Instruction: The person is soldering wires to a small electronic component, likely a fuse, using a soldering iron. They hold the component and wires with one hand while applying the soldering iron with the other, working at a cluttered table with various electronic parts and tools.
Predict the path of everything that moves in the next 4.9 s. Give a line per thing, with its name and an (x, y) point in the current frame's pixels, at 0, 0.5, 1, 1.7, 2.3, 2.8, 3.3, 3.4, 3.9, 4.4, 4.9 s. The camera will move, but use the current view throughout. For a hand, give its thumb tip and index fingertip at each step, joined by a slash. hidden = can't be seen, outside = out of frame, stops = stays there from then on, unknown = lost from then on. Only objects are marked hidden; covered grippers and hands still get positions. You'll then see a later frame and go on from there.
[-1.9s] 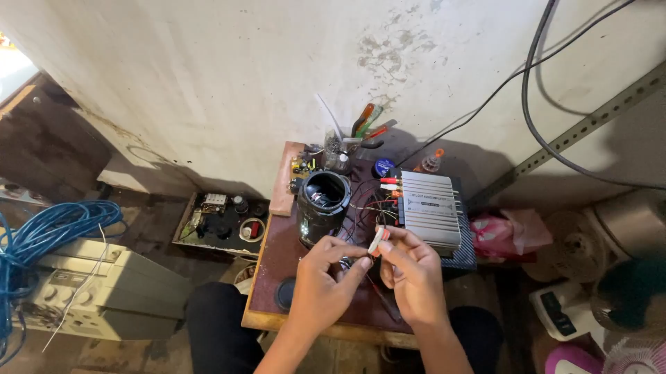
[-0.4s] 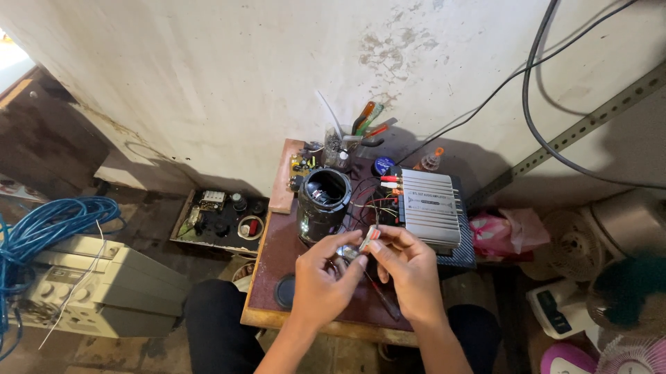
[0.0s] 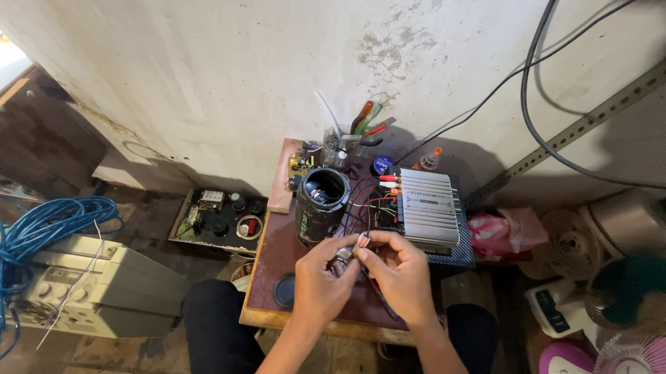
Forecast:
small round silver speaker driver: (341, 260) (341, 259) (340, 263) (348, 273) (351, 272) (353, 269) (354, 263) (355, 262) (354, 262) stops
left hand: (358, 255)/(361, 235) (361, 261)/(360, 236) (357, 257)/(360, 234) (345, 256)/(359, 235) (337, 256)/(357, 236) (335, 258)/(355, 237) (340, 249)/(356, 233) (342, 248)/(357, 232) (338, 252)/(357, 232) stops
right hand: (360, 251)/(364, 239) (370, 250)/(374, 232) (367, 253)/(370, 242) (363, 253)/(367, 252) (364, 249)/(363, 239) (367, 245)/(366, 245) (364, 245)/(366, 240) (365, 245)/(370, 236) (364, 245)/(369, 246) (359, 244)/(365, 249) (369, 230)/(362, 230)

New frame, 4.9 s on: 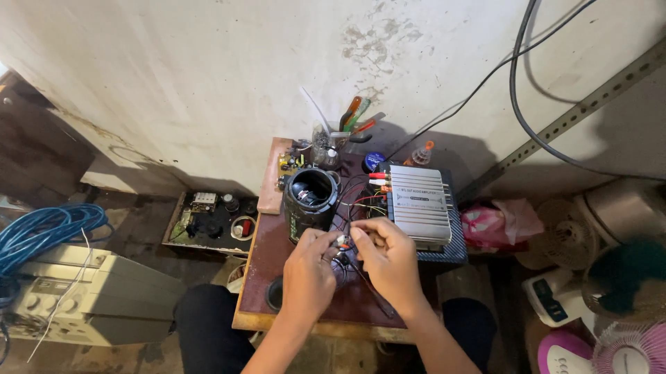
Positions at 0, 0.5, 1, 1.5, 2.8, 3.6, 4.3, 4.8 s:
left hand: (322, 254)/(340, 234) (327, 253)/(339, 234) (328, 251)/(344, 234) (334, 250)/(345, 234) (339, 253)/(353, 241) (342, 249)/(352, 235) (348, 245)/(355, 236) (347, 247)/(353, 230)
right hand: (356, 231)/(349, 232) (345, 228)/(347, 236) (348, 228)/(348, 235) (348, 250)/(347, 242) (351, 229)/(349, 234) (363, 230)/(355, 226) (360, 225)/(354, 232) (356, 245)/(356, 227)

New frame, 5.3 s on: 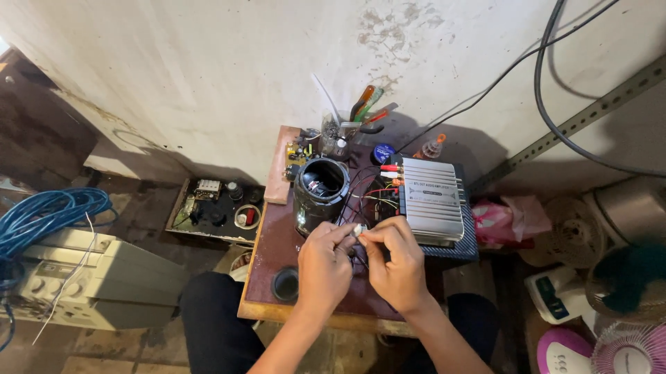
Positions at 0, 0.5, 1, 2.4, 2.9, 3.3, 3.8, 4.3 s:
grey and orange lever wire connector: (358, 231) (353, 225) (355, 233) (349, 246) (349, 249) (350, 243) (389, 253) (380, 253)
thin black wire: (360, 208) (360, 208) (360, 206) (365, 200) (338, 187) stops
left hand: (342, 242)/(357, 225) (339, 236)/(350, 220) (341, 239)/(356, 227) (344, 252)/(352, 241) (343, 255)/(349, 246) (344, 249)/(348, 240) (378, 263)/(382, 240) (366, 262)/(370, 252)
right hand: (364, 236)/(366, 238) (355, 238)/(354, 234) (356, 218)/(355, 217) (374, 204)/(379, 215) (335, 175)/(344, 196) (366, 228)/(359, 210) (391, 260)/(387, 244) (380, 258)/(380, 242)

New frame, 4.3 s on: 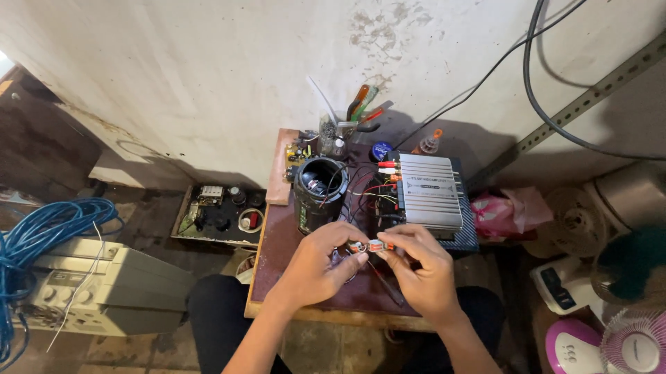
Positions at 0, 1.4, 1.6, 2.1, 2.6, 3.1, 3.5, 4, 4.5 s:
grey and orange lever wire connector: (380, 246) (363, 254) (363, 256) (360, 256) (359, 252) (357, 249) (357, 250) (359, 249) (364, 248)
grey and orange lever wire connector: (357, 247) (352, 245) (351, 243) (352, 239) (352, 237) (343, 233) (346, 233) (351, 233) (355, 230)
left hand: (365, 255)/(369, 246) (339, 257)/(357, 248) (351, 248)/(359, 244) (346, 250)/(359, 245) (353, 243)/(362, 239) (353, 235)/(360, 240) (347, 235)/(357, 243) (360, 235)/(366, 235) (356, 231)/(365, 230)
right hand: (380, 251)/(379, 236) (357, 260)/(361, 255) (352, 265)/(359, 250) (354, 265)/(359, 246) (358, 259)/(359, 247) (351, 258)/(350, 235) (350, 258)/(357, 238) (350, 248)/(358, 241) (355, 246)/(364, 240)

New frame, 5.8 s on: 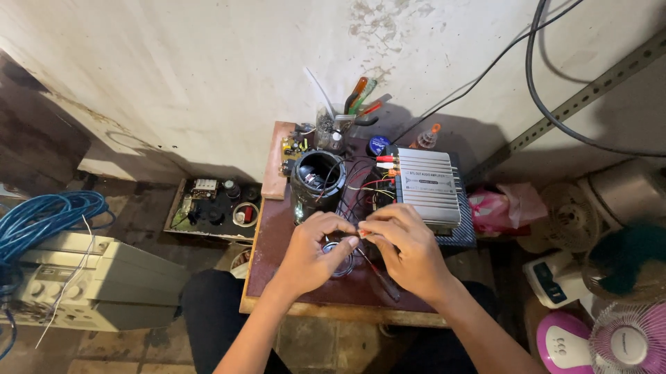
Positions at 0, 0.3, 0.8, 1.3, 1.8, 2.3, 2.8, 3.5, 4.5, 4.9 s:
grey and orange lever wire connector: (363, 231) (363, 230) (357, 230) (352, 224) (350, 223) (353, 224) (349, 219) (355, 212) (365, 265) (368, 281)
grey and orange lever wire connector: (351, 235) (351, 238) (347, 235) (341, 239) (342, 238) (345, 239) (340, 234) (339, 228) stops
left hand: (357, 238)/(358, 236) (358, 249)/(355, 238) (361, 239)/(352, 219) (353, 231)/(350, 229) (356, 230)/(348, 232) (359, 230)/(349, 233) (351, 225)/(342, 231) (356, 226)/(347, 211) (359, 249)/(343, 213) (359, 245)/(342, 208)
right hand: (373, 229)/(360, 229) (371, 222)/(361, 226) (363, 224)/(352, 225) (357, 233)/(355, 210) (358, 224)/(350, 214) (363, 222)/(354, 216) (351, 222)/(349, 209) (357, 213)/(355, 199) (365, 297)/(360, 282) (368, 287)/(365, 273)

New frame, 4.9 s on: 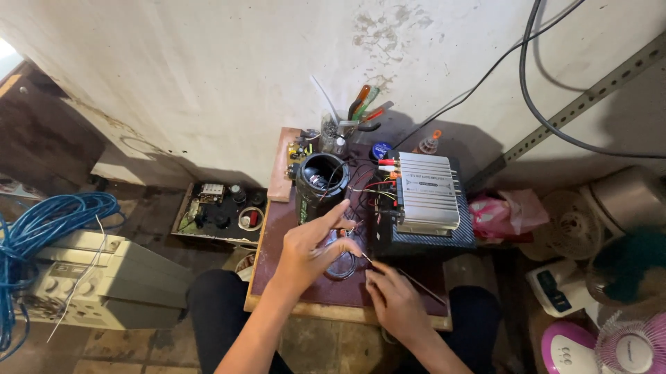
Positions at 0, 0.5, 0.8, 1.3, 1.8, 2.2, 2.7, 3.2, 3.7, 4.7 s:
grey and orange lever wire connector: (347, 225) (351, 224) (351, 230) (347, 225) (347, 229) (344, 239) (342, 250) (346, 250) (345, 250) (344, 245)
left hand: (361, 242)/(344, 205) (364, 244)/(347, 188) (364, 248)/(344, 186) (351, 231)/(342, 194) (351, 232)/(347, 204) (347, 239)/(346, 213) (341, 250)/(346, 227) (343, 249)/(348, 234) (339, 249)/(347, 234) (346, 246)/(346, 234)
right hand: (370, 286)/(367, 272) (368, 233)/(354, 231) (364, 224)/(358, 226) (364, 228)/(356, 231) (362, 229)/(349, 212) (359, 238)/(346, 223) (381, 258)/(375, 244) (324, 203)/(324, 173) (318, 225)/(326, 176) (316, 226)/(318, 186)

